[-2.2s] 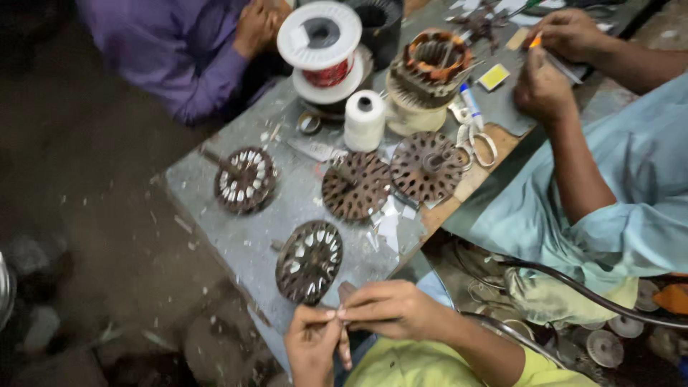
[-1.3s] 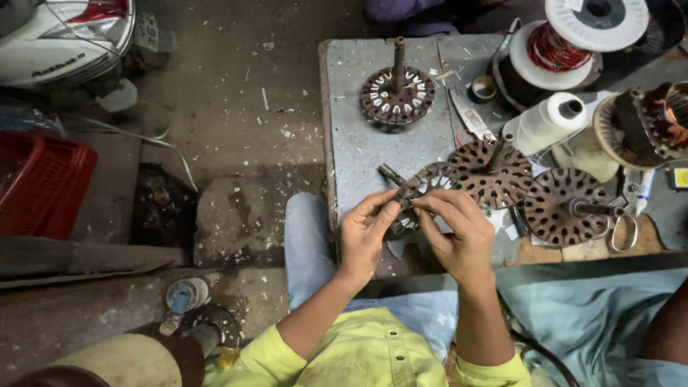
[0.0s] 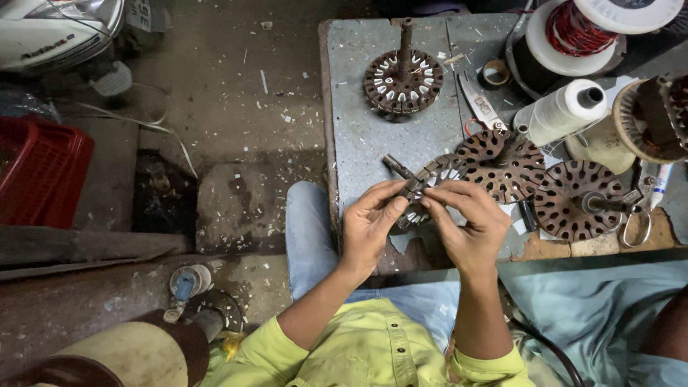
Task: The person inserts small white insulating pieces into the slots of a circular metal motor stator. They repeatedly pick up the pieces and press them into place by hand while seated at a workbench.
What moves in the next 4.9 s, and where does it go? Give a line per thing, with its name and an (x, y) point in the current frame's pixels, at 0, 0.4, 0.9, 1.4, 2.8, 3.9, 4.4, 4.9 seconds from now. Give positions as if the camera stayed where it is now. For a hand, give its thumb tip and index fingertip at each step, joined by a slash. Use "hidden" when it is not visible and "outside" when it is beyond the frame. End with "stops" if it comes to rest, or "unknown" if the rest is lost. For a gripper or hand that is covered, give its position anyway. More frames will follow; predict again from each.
left hand: (402, 203)/(404, 184) (401, 203)/(404, 184) (402, 203)/(403, 179) (401, 204)/(402, 183) (397, 198)/(408, 181) (397, 182)/(402, 176) (393, 193)/(399, 185) (397, 184)/(403, 175)
right hand: (424, 198)/(432, 187) (423, 195)/(433, 190) (423, 199)/(433, 190) (421, 198)/(431, 190) (427, 197)/(437, 186) (431, 213)/(431, 195) (419, 226)/(418, 201) (428, 232)/(425, 194)

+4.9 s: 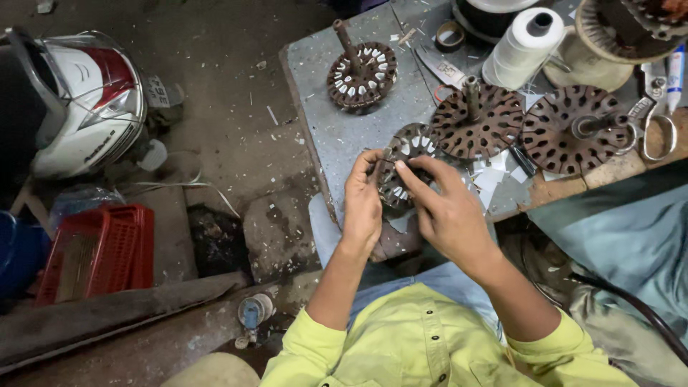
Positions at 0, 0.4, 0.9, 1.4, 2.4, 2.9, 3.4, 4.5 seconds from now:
small white insulating piece: hidden hidden (369, 157) (401, 240) (397, 241) (428, 201) (407, 180) (390, 169)
left hand: (383, 164)/(387, 155) (384, 164)/(386, 154) (357, 159)/(361, 153) (395, 234)/(397, 231) (392, 247)/(388, 241) (380, 204)/(369, 189) (380, 178)/(379, 161) (383, 180)/(381, 162)
right hand: (418, 200)/(398, 164) (416, 196)/(400, 167) (420, 193)/(406, 163) (409, 240)/(400, 224) (413, 255)/(401, 241) (438, 206)/(435, 194) (415, 185)/(416, 175) (400, 172)/(403, 165)

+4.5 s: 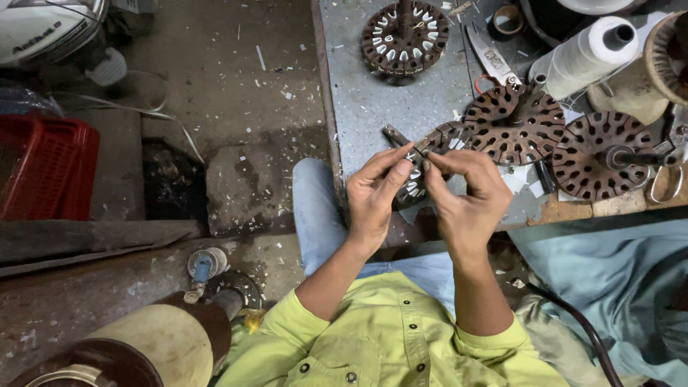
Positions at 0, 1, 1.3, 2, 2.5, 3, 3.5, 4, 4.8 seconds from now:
dark stator with white slot liners: (429, 161) (426, 167) (416, 173) (420, 173) (419, 175) (419, 175) (419, 175) (419, 173) (430, 180)
small white insulating piece: hidden hidden hidden (500, 193) (432, 239) (417, 256) (418, 248) (424, 170) (431, 184)
left hand: (407, 167)/(409, 147) (398, 169)/(395, 148) (400, 180)/(380, 157) (403, 184)/(376, 162) (419, 240)/(421, 230) (413, 252)/(410, 244) (406, 241)/(405, 233) (399, 167)/(405, 148) (415, 189)/(416, 166)
right hand: (430, 163)/(437, 156) (444, 179)/(451, 168) (550, 216)/(556, 208) (497, 204)/(507, 191) (439, 250)/(447, 234) (428, 261)/(427, 245) (438, 257)/(436, 239) (429, 179)/(438, 165) (435, 188)/(446, 179)

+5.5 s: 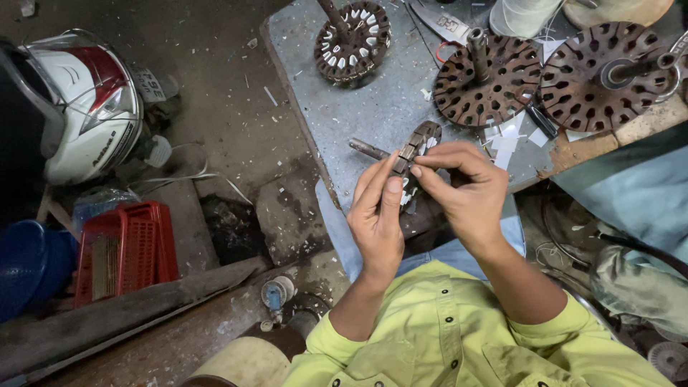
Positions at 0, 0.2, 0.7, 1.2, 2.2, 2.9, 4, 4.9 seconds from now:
dark stator with white slot liners: (413, 159) (414, 159) (418, 159) (410, 161) (406, 157) (402, 155) (403, 8) (396, 6)
left hand: (396, 179)/(393, 156) (397, 181)/(394, 156) (400, 179)/(397, 156) (393, 179)/(391, 155) (377, 155)/(378, 136) (397, 150)/(379, 132) (410, 196)/(382, 169) (398, 199)/(393, 181)
right hand: (417, 172)/(423, 159) (417, 173)/(423, 159) (427, 175)/(436, 156) (415, 169)/(423, 160) (548, 138)/(556, 124) (530, 160)/(536, 153) outside outside

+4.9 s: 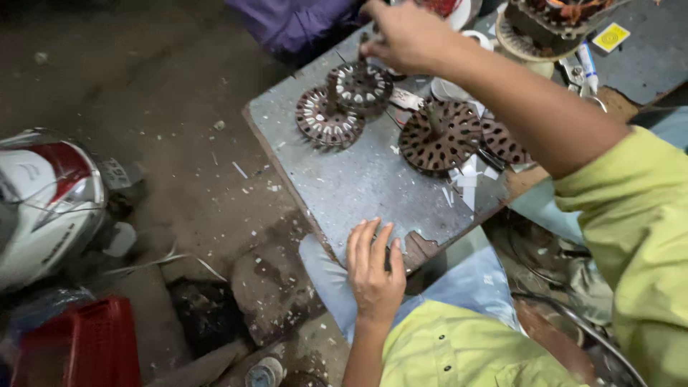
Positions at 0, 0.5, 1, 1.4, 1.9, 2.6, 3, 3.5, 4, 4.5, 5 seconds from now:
rusty slotted stator with bearing: (510, 140) (510, 140) (535, 108) (558, 137) (420, 225) (397, 200) (392, 205) (392, 206) (396, 200) stops
small white insulating piece: hidden hidden hidden hidden hidden hidden hidden (454, 177) (473, 206) (438, 231) (421, 244)
left hand: (394, 240)/(388, 225) (398, 240)/(396, 228) (399, 230)/(396, 220) (435, 237)/(424, 217) (458, 255)/(468, 239) (397, 192)/(388, 176) (379, 200)/(367, 185) (377, 206)/(365, 192) (409, 235)/(397, 225) (428, 236)/(423, 228) (420, 250)/(415, 245)
right hand: (347, 49)/(352, 9) (563, 120)/(593, 78) (549, 99)/(545, 92) (613, 116)/(603, 121) (428, 151)/(425, 154) (420, 147)/(418, 140) (510, 170)/(510, 158) (466, 185)/(461, 172) (476, 208)/(475, 193) (445, 238)/(444, 223) (435, 252)/(426, 234)

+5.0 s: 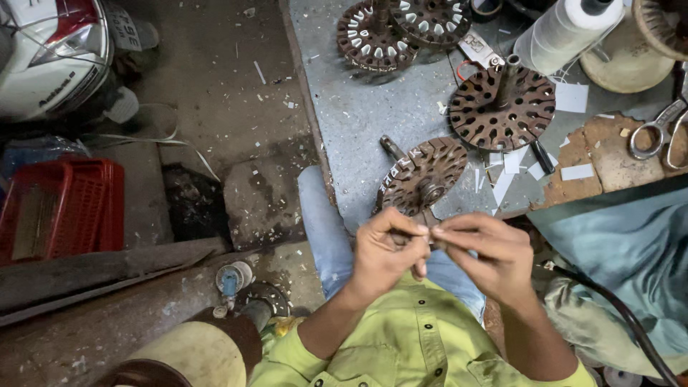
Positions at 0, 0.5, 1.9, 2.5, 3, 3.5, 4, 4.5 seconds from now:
rusty slotted stator with bearing: (424, 178) (425, 174) (422, 159) (422, 159) (434, 173) (421, 170) stops
small white insulating piece: (430, 233) (428, 173) hidden hidden hidden hidden hidden hidden
left hand: (426, 239)/(423, 232) (396, 180)/(387, 154) (406, 165)/(411, 151) (412, 167)/(413, 154) (408, 168)/(407, 151) (419, 166)/(404, 143) (423, 166)/(407, 141) (425, 165)/(409, 141)
right hand: (441, 247)/(440, 226) (439, 178)/(444, 166) unknown

